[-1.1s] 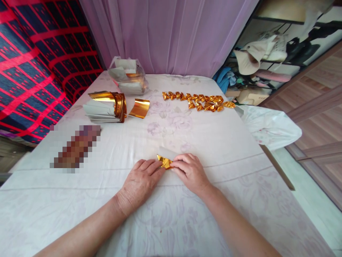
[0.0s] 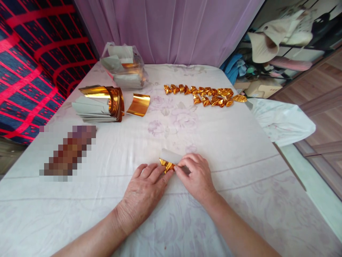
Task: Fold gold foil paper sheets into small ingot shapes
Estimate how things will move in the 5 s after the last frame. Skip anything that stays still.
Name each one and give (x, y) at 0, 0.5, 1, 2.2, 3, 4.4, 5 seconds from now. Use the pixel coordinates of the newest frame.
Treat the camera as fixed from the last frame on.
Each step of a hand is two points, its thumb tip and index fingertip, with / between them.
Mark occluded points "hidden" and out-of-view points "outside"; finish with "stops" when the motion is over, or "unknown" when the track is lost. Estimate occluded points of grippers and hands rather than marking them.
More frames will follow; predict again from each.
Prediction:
left hand: (164, 181)/(173, 170) (166, 181)/(172, 170) (166, 181)/(171, 171) (165, 180)/(171, 170) (165, 181)/(171, 170) (162, 181)/(169, 175) (161, 182)/(169, 175)

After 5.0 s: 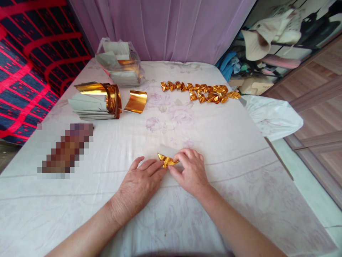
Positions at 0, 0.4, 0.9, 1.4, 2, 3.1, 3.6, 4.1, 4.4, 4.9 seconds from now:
gold foil paper sheet: (167, 158) (168, 159) (168, 161) (167, 166) (167, 165) (167, 162) stops
left hand: (160, 177)/(167, 170) (161, 175)/(167, 169) (157, 166)/(163, 158) (160, 166)/(163, 162) (162, 165)/(162, 163) (160, 161)/(160, 164) (159, 162)/(159, 163) (159, 162)/(165, 158) stops
right hand: (171, 165)/(174, 163) (171, 166)/(174, 163) (175, 167)/(171, 161) (172, 167)/(170, 162) (171, 168)/(170, 163) (175, 161)/(175, 164) (174, 160)/(173, 163) (174, 160)/(170, 158) stops

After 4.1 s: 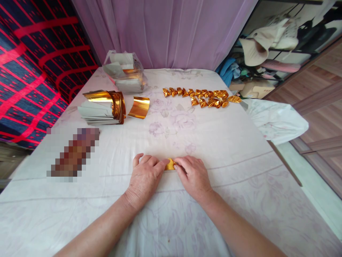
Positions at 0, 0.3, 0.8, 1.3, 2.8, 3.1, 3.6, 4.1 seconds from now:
right hand: (177, 164)/(173, 163) (176, 164)/(170, 162) (176, 165)/(170, 163) (173, 164)/(172, 164) (182, 168)/(177, 164) stops

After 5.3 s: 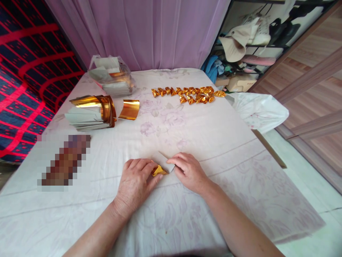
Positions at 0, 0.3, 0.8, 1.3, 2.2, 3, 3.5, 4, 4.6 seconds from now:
left hand: (159, 171)/(157, 167) (157, 168)/(157, 166) (155, 170)/(156, 167) (154, 173)/(155, 170) (155, 186)/(157, 174) (160, 194)/(159, 177) (159, 192)/(160, 176) (157, 192)/(159, 174) (160, 194)/(161, 176)
right hand: (178, 166)/(166, 163) (174, 166)/(164, 168) (165, 171)/(162, 174) (162, 176)/(161, 179) (164, 169)/(163, 172) (163, 169)/(163, 172) (163, 167)/(163, 171) stops

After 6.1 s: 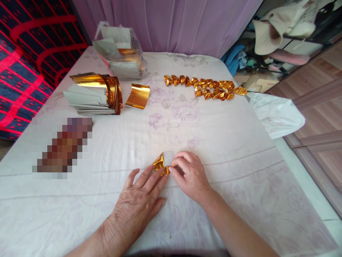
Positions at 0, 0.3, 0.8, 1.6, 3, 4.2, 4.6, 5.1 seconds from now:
left hand: (167, 196)/(169, 175) (167, 196)/(169, 175) (167, 195)/(169, 176) (160, 182)/(163, 176) (160, 172)/(157, 166) (159, 172)/(158, 166) stops
right hand: (172, 166)/(173, 169) (173, 165)/(173, 169) (170, 167)/(171, 165) (187, 164)/(174, 156) (168, 179)/(167, 176) (182, 174)/(170, 172) (175, 174)/(168, 174) (172, 172)/(170, 174)

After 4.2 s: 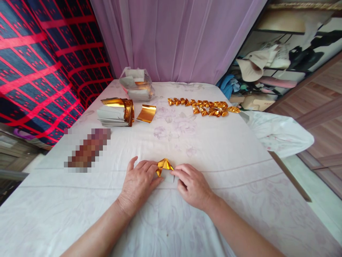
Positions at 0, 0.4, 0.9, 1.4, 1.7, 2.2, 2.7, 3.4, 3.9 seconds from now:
right hand: (181, 179)/(170, 175) (174, 178)/(168, 177) (172, 176)/(170, 177) (170, 171)/(170, 174) (170, 171)/(170, 173) (171, 169)/(171, 172) (170, 169)/(171, 171) (170, 169)/(170, 170) (172, 169)/(174, 168)

